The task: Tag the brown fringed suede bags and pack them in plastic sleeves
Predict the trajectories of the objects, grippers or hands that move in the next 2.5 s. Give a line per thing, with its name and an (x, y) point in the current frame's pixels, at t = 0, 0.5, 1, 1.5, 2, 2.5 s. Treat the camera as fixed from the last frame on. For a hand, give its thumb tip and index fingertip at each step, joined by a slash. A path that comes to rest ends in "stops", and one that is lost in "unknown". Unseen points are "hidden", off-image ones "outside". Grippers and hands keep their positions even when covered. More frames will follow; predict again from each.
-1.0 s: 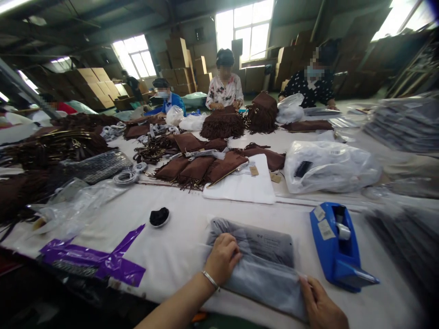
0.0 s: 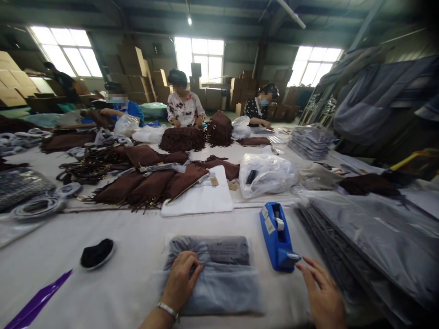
gray item in clear plastic sleeve: (211, 272) (211, 274) (213, 275) (213, 275) (211, 276) (205, 279)
piece of clear tape: (295, 258) (297, 263) (268, 273) (228, 255) hidden hidden
left hand: (200, 266)/(198, 269) (200, 265)/(198, 269) (199, 267)/(196, 269) (198, 268)/(196, 270) (182, 276)/(181, 271) (168, 274)/(168, 276)
right hand: (301, 267)/(298, 266) (301, 263)/(306, 253) (274, 275)/(273, 255) (229, 257)/(223, 229) (233, 249)/(232, 248) (172, 269)/(181, 274)

